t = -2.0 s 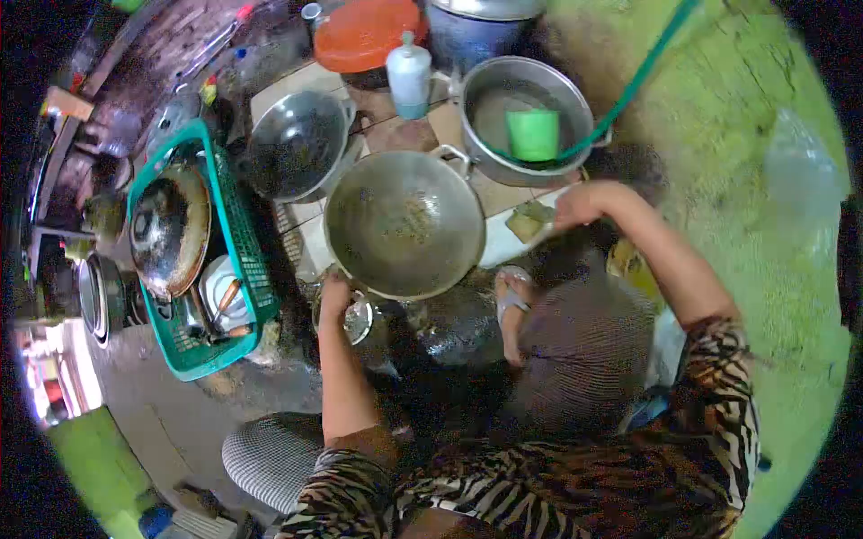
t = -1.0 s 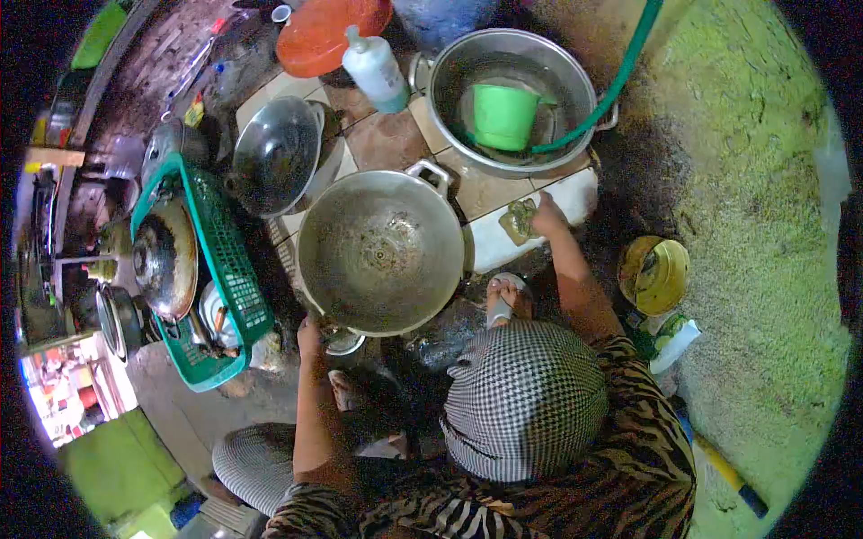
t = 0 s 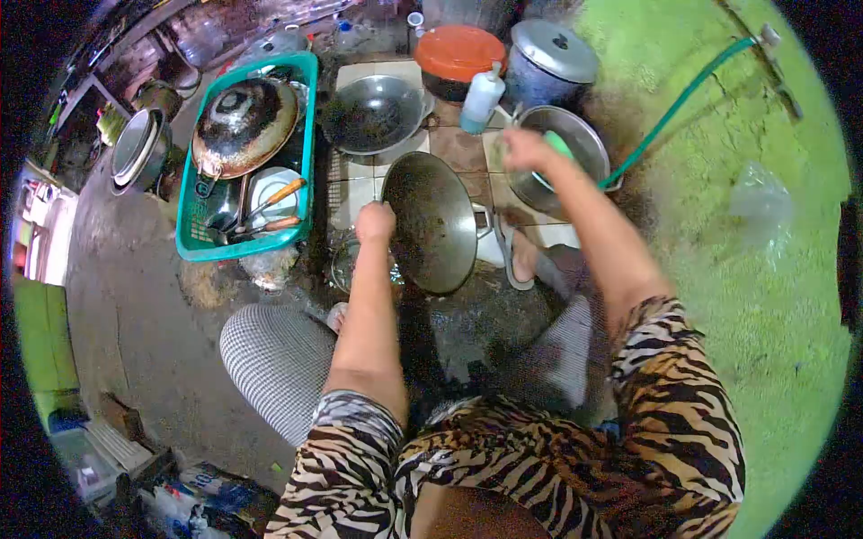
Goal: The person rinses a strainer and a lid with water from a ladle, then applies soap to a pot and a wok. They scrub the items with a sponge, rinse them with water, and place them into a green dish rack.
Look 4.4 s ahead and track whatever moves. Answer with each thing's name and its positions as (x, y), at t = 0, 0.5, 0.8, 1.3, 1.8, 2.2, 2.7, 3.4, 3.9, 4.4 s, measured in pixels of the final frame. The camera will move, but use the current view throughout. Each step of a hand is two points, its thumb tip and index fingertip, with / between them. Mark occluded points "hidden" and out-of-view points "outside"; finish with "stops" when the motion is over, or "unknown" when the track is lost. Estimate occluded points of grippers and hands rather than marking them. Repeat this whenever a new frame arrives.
large metal wok with burnt underside: (430, 222) (428, 195) (428, 193) (448, 188) (454, 186) (454, 192) (456, 190) (463, 172) stops
yellow-green sponge: (499, 152) (434, 224) (437, 204) (431, 205) (443, 221) (468, 231) (443, 245) (467, 157) (428, 157) (486, 165)
left hand: (386, 202)/(378, 211) (378, 182)/(380, 177) (377, 180)/(377, 178) (403, 169)/(399, 170) (411, 167)/(407, 166) (406, 174)/(405, 170) (409, 168)/(407, 165) (424, 159)/(422, 155) (420, 162)/(417, 156) (420, 167)/(416, 159)
right hand: (506, 158)/(504, 141) (433, 227)/(432, 228) (430, 209)/(435, 208) (427, 209)/(434, 209) (440, 218)/(444, 218) (455, 237)/(460, 235) (449, 254)/(451, 255) (464, 159)/(469, 164) (426, 159)/(427, 162) (483, 177)/(486, 174)

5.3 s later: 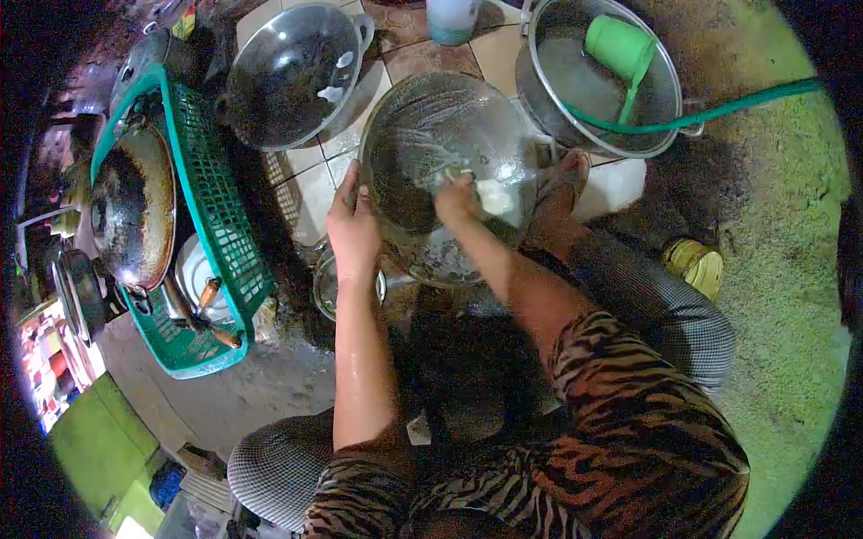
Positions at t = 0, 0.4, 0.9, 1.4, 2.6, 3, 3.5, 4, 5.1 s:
large metal wok with burnt underside: (448, 178) (447, 184) (406, 190) (404, 161) (410, 161) (410, 157) (404, 160) (409, 155) (419, 177)
yellow-green sponge: (449, 181) (421, 219) (410, 229) (458, 112) (421, 191) (421, 191) (412, 183) (409, 117) (453, 218)
left hand: (362, 187)/(356, 166) (365, 195)/(354, 172) (311, 199)/(306, 182) (317, 186)/(309, 171) (320, 199)/(311, 184) (319, 191)/(308, 181) (322, 192)/(316, 182) (321, 202)/(318, 190) (335, 224)/(328, 213)
right hand: (440, 181)/(445, 187) (404, 223)/(411, 210) (397, 235)/(407, 221) (443, 146)/(452, 144) outside outside (408, 195)/(411, 179) (403, 125)/(406, 127) (452, 222)/(455, 220)

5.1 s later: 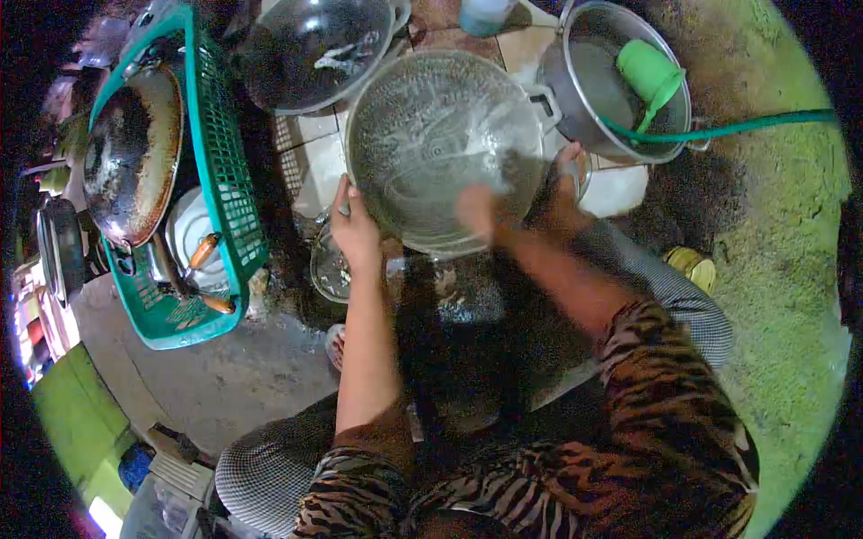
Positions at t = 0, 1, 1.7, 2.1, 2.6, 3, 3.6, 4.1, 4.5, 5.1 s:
large metal wok with burnt underside: (446, 152) (441, 138) (433, 130) (445, 133) (442, 137) (472, 220) (468, 486) (442, 435) (365, 250) (413, 336)
yellow-green sponge: (469, 199) (363, 99) (474, 96) (452, 105) (408, 203) (500, 232) hidden hidden hidden outside
left hand: (354, 189)/(346, 178) (337, 156)/(342, 165) (348, 169)/(339, 154) (351, 177)/(340, 162) (342, 157)/(336, 145) (381, 124)/(374, 128) outside/(359, 481) (233, 467)/(269, 393) (92, 299)/(129, 237) (172, 277)/(300, 253)
right hand: (463, 206)/(466, 204) (354, 114)/(364, 105) (463, 105)/(469, 103) (439, 115)/(443, 107) (406, 214)/(408, 202) (485, 242)/(464, 189) unknown

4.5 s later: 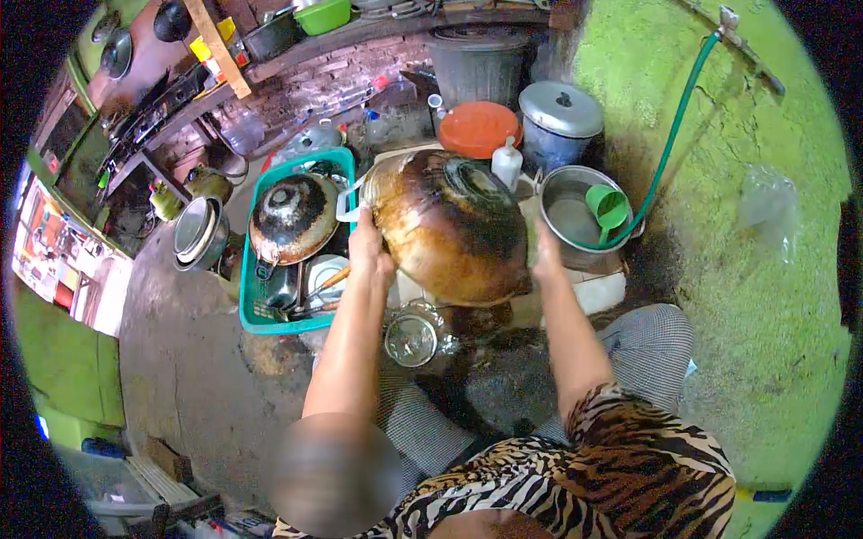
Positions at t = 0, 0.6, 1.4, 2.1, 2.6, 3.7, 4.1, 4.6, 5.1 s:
large metal wok with burnt underside: (448, 228) (458, 234) (468, 240) (508, 215) (502, 199) (486, 199) (503, 230) (500, 255) (496, 257)
yellow-green sponge: (453, 206) (454, 194) hidden hidden hidden hidden (515, 193) stops
green plastic water ladle: (607, 206) (607, 206) (607, 206) (594, 226) (569, 192) (538, 141) (596, 217) (564, 217) (525, 228)
left hand: (368, 205)/(387, 202) (429, 193)/(436, 216) (449, 208)/(441, 228) (484, 180)/(475, 201) (489, 162)/(479, 179) (477, 166)/(463, 177) (517, 249)/(505, 255) (537, 291)/(534, 280) (527, 295)/(525, 281)
right hand: (539, 216)/(523, 218) (444, 201)/(451, 201) (561, 192)/(563, 191) (603, 216)/(605, 217) (575, 203)/(571, 203) (547, 145)/(536, 149) (600, 224)/(602, 227) (569, 226)/(566, 230) (543, 224)/(542, 231)

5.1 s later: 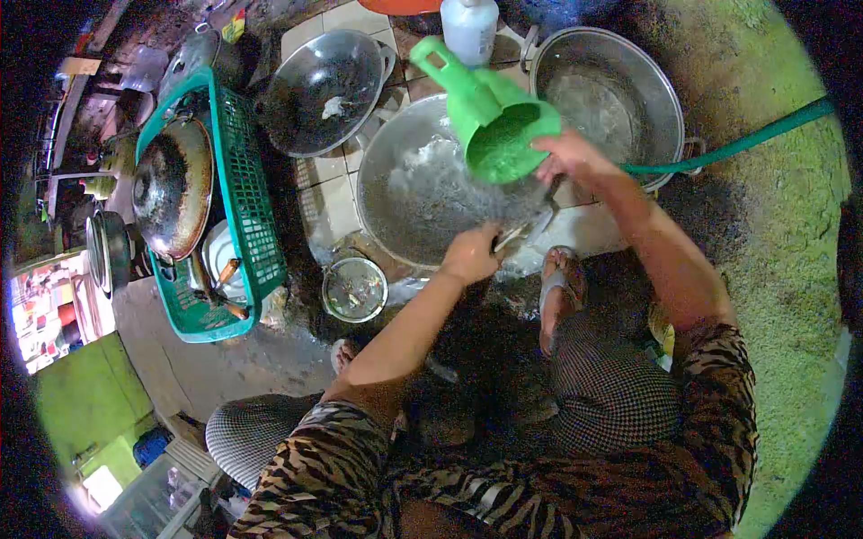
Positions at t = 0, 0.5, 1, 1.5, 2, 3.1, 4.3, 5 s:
large metal wok with burnt underside: (452, 185) (442, 188) (442, 185) (453, 197) (456, 197) (465, 207) stops
green plastic water ladle: (504, 131) (496, 103) (580, 70) (611, 123) (518, 96) (609, 118) stops
left hand: (501, 253)/(500, 224) (499, 248)/(500, 224) (470, 249)/(469, 231) (478, 270)/(513, 237) (507, 269)/(527, 236) (440, 205)/(426, 174) stops
right hand: (534, 144)/(532, 151) (529, 123)/(523, 122) (609, 102)/(597, 92) (625, 145)/(619, 145) (512, 139)/(502, 137) (543, 254)/(535, 231) stops

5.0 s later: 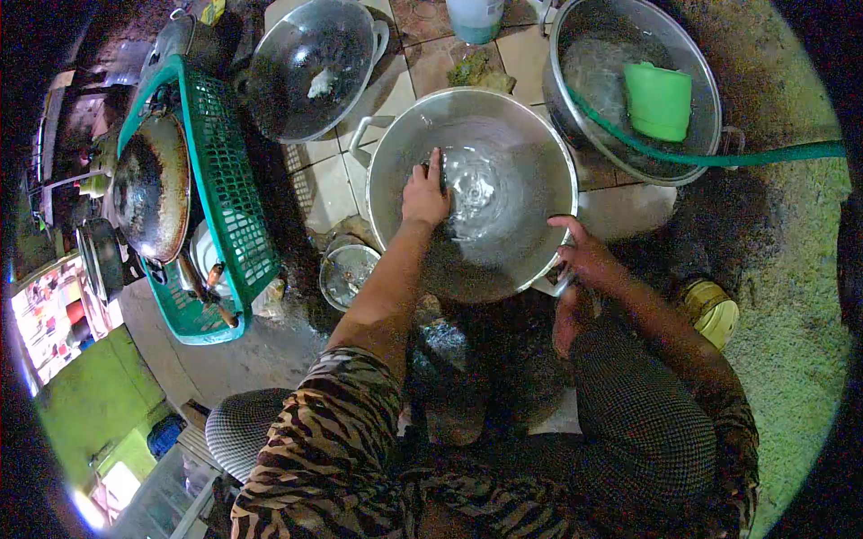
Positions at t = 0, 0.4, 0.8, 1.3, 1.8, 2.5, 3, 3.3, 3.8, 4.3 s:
large metal wok with burnt underside: (472, 194) (472, 195) (473, 194) (475, 202) (466, 186) (464, 181) (454, 172) (457, 174) (453, 170) (440, 177)
green plastic water ladle: (658, 101) (658, 101) (658, 101) (658, 101) (658, 101) (658, 101) (658, 101) (613, 73) (612, 86) (537, 105)
left hand: (448, 188)/(436, 153) (447, 189)/(436, 153) (444, 190)/(436, 152) (515, 249)/(508, 211) (535, 132)/(503, 103) (427, 214)/(407, 180) (555, 244)/(537, 195) (543, 257)/(522, 207) (572, 235)/(543, 189) (559, 209)/(535, 175)
right hand: (560, 252)/(552, 222) (559, 253)/(550, 223) (561, 253)/(550, 222) (567, 240)/(566, 229) (551, 239)/(551, 208) (551, 215)/(547, 211) (636, 141)/(612, 129) (638, 102)/(634, 103) (635, 112)/(645, 114) (597, 149)/(609, 108)

